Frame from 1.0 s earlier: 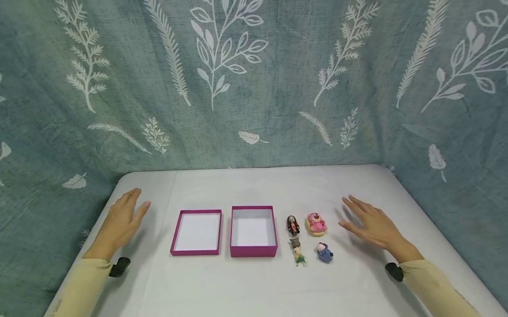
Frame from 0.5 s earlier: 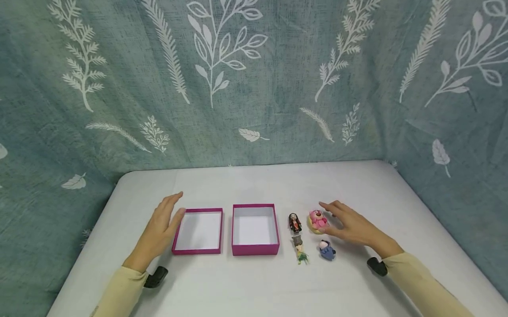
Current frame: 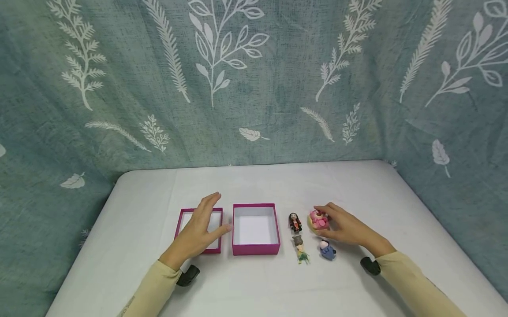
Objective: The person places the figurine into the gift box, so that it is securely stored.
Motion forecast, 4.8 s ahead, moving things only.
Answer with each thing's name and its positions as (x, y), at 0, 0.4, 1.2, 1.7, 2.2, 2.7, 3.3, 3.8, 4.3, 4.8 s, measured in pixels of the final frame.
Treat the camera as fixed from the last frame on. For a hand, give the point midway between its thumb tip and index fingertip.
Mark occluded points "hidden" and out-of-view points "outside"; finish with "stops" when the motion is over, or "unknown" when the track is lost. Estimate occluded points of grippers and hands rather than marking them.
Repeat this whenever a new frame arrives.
pink bear figurine on yellow base: (318, 221) (318, 221) (318, 220) (317, 218) (310, 213) (290, 210) (277, 208) (268, 210) (264, 213) (263, 218)
left hand: (234, 207) (248, 219) (249, 222) unknown
right hand: (319, 218) (319, 218) (320, 220) (318, 218) (311, 213) (293, 210) (280, 210) (272, 210) (267, 214) (266, 217)

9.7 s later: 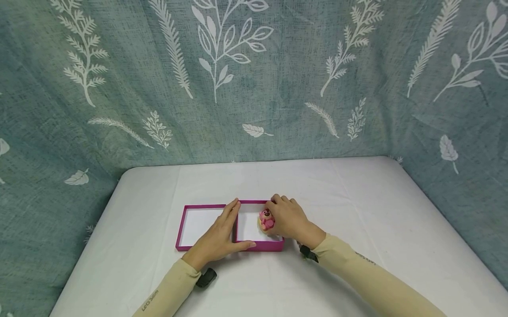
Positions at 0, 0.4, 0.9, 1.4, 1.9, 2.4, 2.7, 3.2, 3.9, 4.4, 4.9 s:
right hand: (271, 218) (271, 218) (271, 217) (305, 215) (337, 237) (333, 243) (328, 239) (327, 240) (329, 247) (329, 246) (330, 251)

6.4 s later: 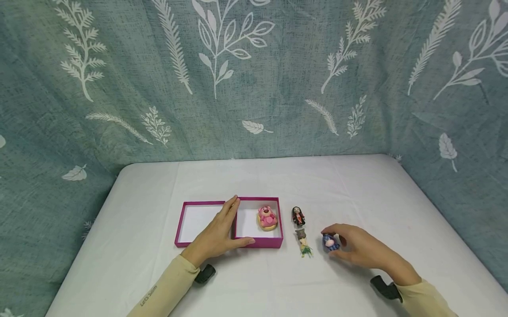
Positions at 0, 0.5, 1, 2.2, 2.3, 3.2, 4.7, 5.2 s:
blue donkey figurine: (331, 242) (320, 235) (307, 226) (274, 216) (273, 216) (260, 225) (265, 232) (266, 232)
right hand: (328, 241) (319, 234) (306, 225) (275, 215) (274, 216) (263, 224) (267, 231) (269, 232)

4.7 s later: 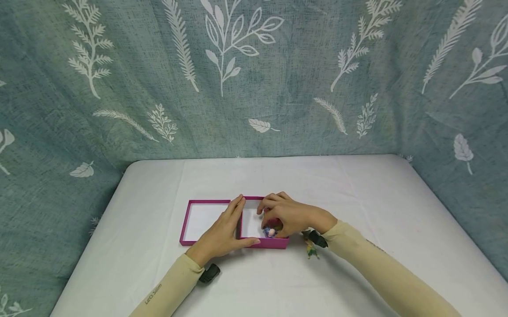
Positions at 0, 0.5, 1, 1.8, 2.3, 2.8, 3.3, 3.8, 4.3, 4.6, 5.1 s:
right hand: (273, 232) (275, 233) (277, 233) (278, 234) (277, 234) (277, 234) (277, 224) (294, 215) (313, 209) (314, 217) (309, 217)

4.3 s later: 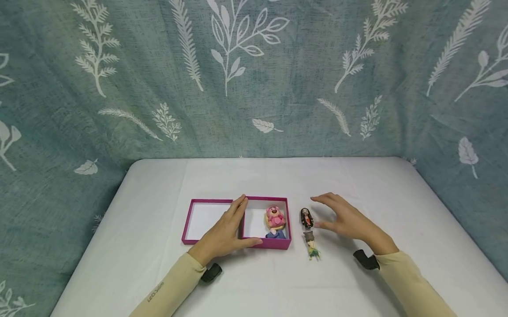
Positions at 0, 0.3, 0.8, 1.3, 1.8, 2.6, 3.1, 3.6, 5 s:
black-haired girl figurine: (306, 218) (306, 218) (307, 218) (308, 219) (308, 219) (309, 220) (310, 218) (310, 215) (281, 202)
gray-headed figurine in green shorts: (312, 246) (312, 246) (304, 245) (300, 247) stops
right hand: (316, 210) (317, 218) (312, 218) (309, 217) (308, 216) (311, 219) (311, 218) (311, 215) (283, 202)

